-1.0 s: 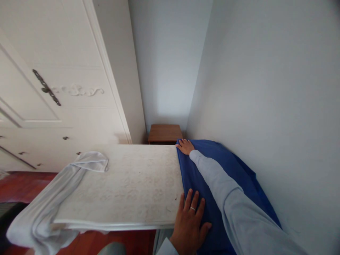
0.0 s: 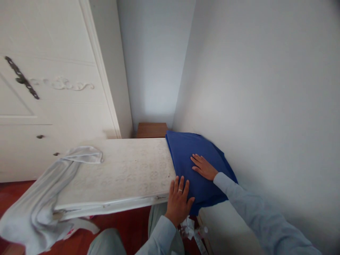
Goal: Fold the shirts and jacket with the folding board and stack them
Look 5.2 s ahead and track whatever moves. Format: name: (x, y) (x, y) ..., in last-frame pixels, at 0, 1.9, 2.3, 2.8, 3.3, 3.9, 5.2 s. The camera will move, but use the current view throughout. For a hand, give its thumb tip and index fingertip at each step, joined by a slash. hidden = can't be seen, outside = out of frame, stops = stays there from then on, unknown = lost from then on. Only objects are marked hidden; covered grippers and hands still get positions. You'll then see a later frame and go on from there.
white T-shirt with CHINA print: (45, 193) (45, 193) (45, 193) (48, 186) (54, 199) (81, 252) (106, 209)
left hand: (192, 198)/(189, 181) (194, 209)/(191, 210) (189, 215)/(186, 217) (54, 194)/(45, 190) (56, 191)/(60, 200) outside (60, 223)/(65, 217)
right hand: (194, 166)/(191, 157) (205, 203)/(204, 205) (200, 206)/(201, 209) (182, 234)/(181, 228) (145, 236)/(142, 235) (86, 234)/(78, 233) (136, 212)/(140, 209)

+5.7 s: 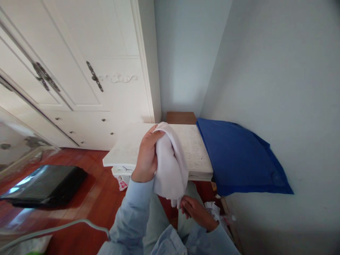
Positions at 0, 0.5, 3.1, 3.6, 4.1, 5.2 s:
white T-shirt with CHINA print: (170, 163) (175, 155) hidden (183, 169) (178, 159) (174, 153)
right hand: (180, 200)/(179, 210) (194, 187)/(191, 196) unknown

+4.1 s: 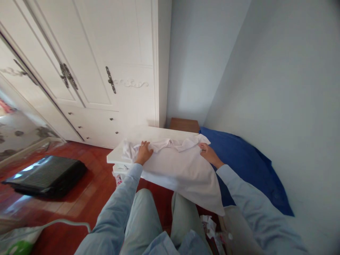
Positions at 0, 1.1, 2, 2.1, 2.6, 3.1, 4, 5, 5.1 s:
white T-shirt with CHINA print: (178, 164) (175, 157) (171, 166) (171, 166) (169, 162) (169, 159) stops
left hand: (154, 150)/(150, 144) (133, 118)/(132, 118) (132, 145)/(134, 142) (130, 145)/(132, 141) (127, 138)/(128, 138) (131, 133)/(131, 133) (187, 149)/(183, 141) (198, 154)/(198, 148) (195, 153)/(197, 149)
right hand: (201, 153)/(198, 145) (221, 124)/(224, 124) (208, 152)/(208, 146) (209, 151)/(210, 147) (214, 141)/(214, 143) (211, 141)/(213, 141) (213, 146)/(215, 145) (200, 146)/(199, 144) (194, 148)/(194, 146)

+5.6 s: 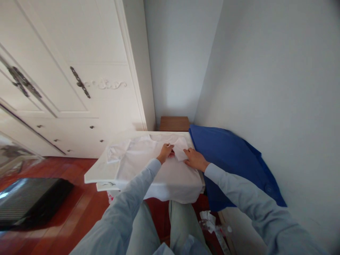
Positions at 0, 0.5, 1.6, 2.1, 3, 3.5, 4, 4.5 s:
white T-shirt with CHINA print: (160, 167) (161, 168) (157, 164) (157, 165) (159, 168) (154, 171) (153, 170) (150, 172)
left hand: (173, 145)/(172, 145) (175, 151)/(175, 146) (179, 155)/(177, 149) (180, 155)/(178, 148) (162, 146)/(164, 144) (112, 157)/(108, 160) (116, 148)/(117, 149) (127, 154)/(126, 147)
right hand: (185, 161)/(184, 151) (192, 158)/(190, 157) (189, 137)/(187, 139) (186, 155)/(178, 152) (187, 165)/(188, 164) (128, 163)/(127, 162) (130, 161)/(125, 161) (139, 155)/(133, 155)

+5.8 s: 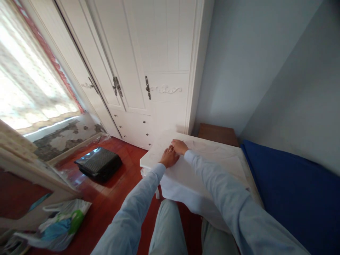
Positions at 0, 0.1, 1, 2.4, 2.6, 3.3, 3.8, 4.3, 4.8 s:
white T-shirt with CHINA print: (194, 178) (194, 177) (199, 172) stops
left hand: (178, 157)/(177, 148) (179, 158)/(178, 150) (177, 166)/(175, 156) (178, 157)/(177, 149) (178, 157)/(177, 149) (182, 164)/(182, 156) (179, 177)/(181, 166) (159, 176)/(155, 168) (166, 188)/(163, 184)
right hand: (173, 146)/(171, 146) (171, 147)/(171, 146) (175, 142)/(175, 138) unknown

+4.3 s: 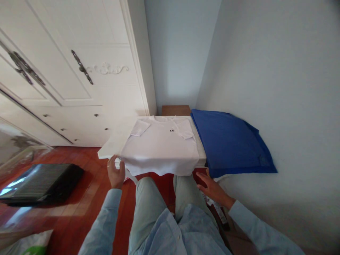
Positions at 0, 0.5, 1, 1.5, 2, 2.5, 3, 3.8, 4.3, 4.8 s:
white T-shirt with CHINA print: (161, 145) (163, 145) (164, 154) (162, 157) (162, 155) (160, 162) (159, 145) (166, 136) (164, 136) (166, 139)
left hand: (122, 161)/(117, 155) (134, 169)/(132, 167) (137, 188)/(137, 188) (115, 193)/(113, 186) (120, 189)/(116, 181) (94, 197)/(96, 195) (104, 140)/(103, 141) (139, 124)/(135, 124) (141, 128)/(136, 131) unknown
right hand: (198, 185)/(195, 173) (189, 174)/(188, 172) (197, 185)/(197, 180) (208, 179)/(207, 174) (207, 181)/(206, 168) (219, 187)/(216, 183) (202, 137)/(201, 138) (185, 118)/(188, 118) (185, 124)/(187, 122) (186, 123)/(189, 121)

